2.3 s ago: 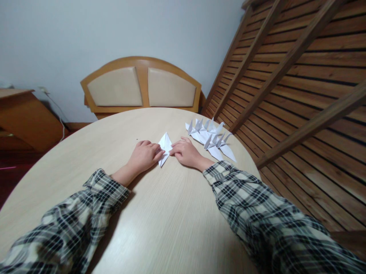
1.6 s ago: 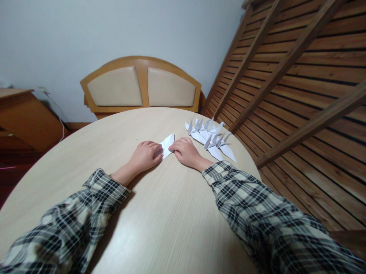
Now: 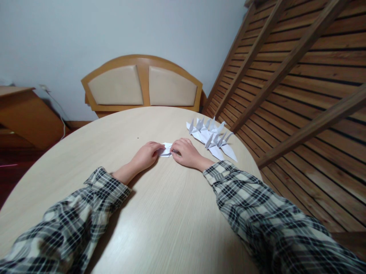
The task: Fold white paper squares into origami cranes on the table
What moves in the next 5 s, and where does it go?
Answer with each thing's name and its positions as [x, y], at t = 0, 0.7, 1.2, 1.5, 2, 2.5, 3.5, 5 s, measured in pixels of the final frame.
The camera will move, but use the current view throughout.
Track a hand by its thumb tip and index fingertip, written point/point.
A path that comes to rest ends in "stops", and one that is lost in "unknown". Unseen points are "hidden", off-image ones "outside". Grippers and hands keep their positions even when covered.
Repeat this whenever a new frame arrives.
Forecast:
left hand: [157, 152]/[166, 149] [164, 152]/[166, 151] [161, 153]/[166, 150] [161, 153]/[166, 150] [161, 153]/[166, 148] [162, 153]/[167, 149] [161, 153]/[168, 149] [157, 145]/[161, 144]
right hand: [173, 153]/[171, 153] [173, 151]/[172, 152] [174, 150]/[171, 152] [174, 151]/[170, 152] [174, 151]/[170, 153] [174, 152]/[169, 153] [168, 157]/[169, 152] [174, 145]/[171, 132]

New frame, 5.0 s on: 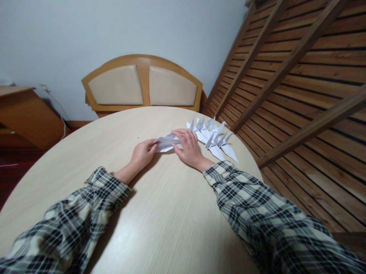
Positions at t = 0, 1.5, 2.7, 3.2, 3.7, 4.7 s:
partly folded white paper crane: [166, 143] [167, 153] [167, 153] [170, 154] [171, 154] [168, 154]
left hand: [158, 145]/[161, 144] [164, 148]/[159, 156] [160, 146]/[159, 144] [165, 155]/[167, 156] [166, 156]/[168, 156] [169, 162]/[165, 160]
right hand: [174, 145]/[171, 132] [171, 146]/[172, 143] [172, 149]/[175, 148] [172, 149]/[174, 148] [175, 147]/[176, 147] [169, 154]/[172, 155]

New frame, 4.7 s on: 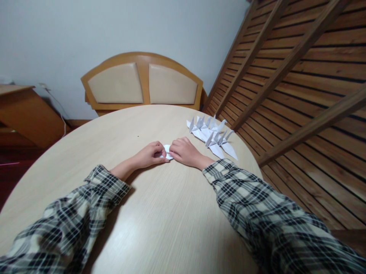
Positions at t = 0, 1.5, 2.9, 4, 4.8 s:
left hand: [169, 160]/[165, 159] [166, 153]/[166, 147] [166, 153]/[167, 148] [166, 154]/[162, 149] [166, 154]/[159, 149]

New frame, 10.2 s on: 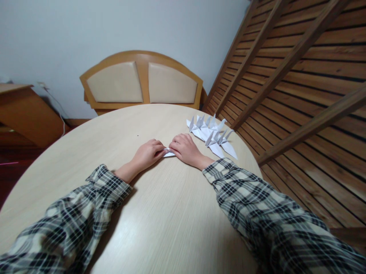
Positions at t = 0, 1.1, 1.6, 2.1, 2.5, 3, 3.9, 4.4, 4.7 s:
partly folded white paper crane: [168, 152] [162, 153] [161, 151] [161, 146] [163, 145] [163, 145] [165, 147] [167, 146] [168, 149]
left hand: [168, 151]/[166, 153] [168, 146]/[168, 149] [168, 150]/[168, 152] [165, 147]/[164, 148] [167, 148]/[165, 147] [165, 144]/[165, 144] [166, 144]/[166, 146] [167, 145]/[167, 148] [169, 147]/[169, 151]
right hand: [169, 150]/[171, 150] [171, 147]/[166, 143] [172, 148]/[168, 147] [173, 148]/[168, 144] [173, 146]/[170, 144] [175, 148]/[165, 142] [174, 151]/[162, 141] [176, 149]/[164, 139] [180, 145]/[170, 132]

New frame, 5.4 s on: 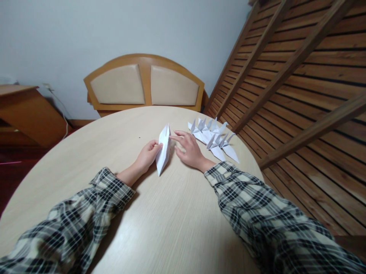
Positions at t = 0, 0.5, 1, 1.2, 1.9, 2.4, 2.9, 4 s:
partly folded white paper crane: [164, 148] [167, 151] [167, 150] [166, 150] [167, 151] [169, 152] [171, 154] [168, 155]
left hand: [164, 145]/[163, 147] [167, 148]/[164, 150] [169, 149]/[169, 149] [167, 149]/[166, 149] [168, 150]/[169, 144] [169, 150]/[170, 149] [170, 151]/[172, 153] [170, 150]/[170, 154]
right hand: [177, 147]/[170, 137] [173, 151]/[169, 150] [174, 151]/[170, 152] [174, 152]/[169, 152] [173, 151]/[170, 151] [174, 148]/[173, 149] [172, 149]/[175, 149] [170, 150]/[176, 151]

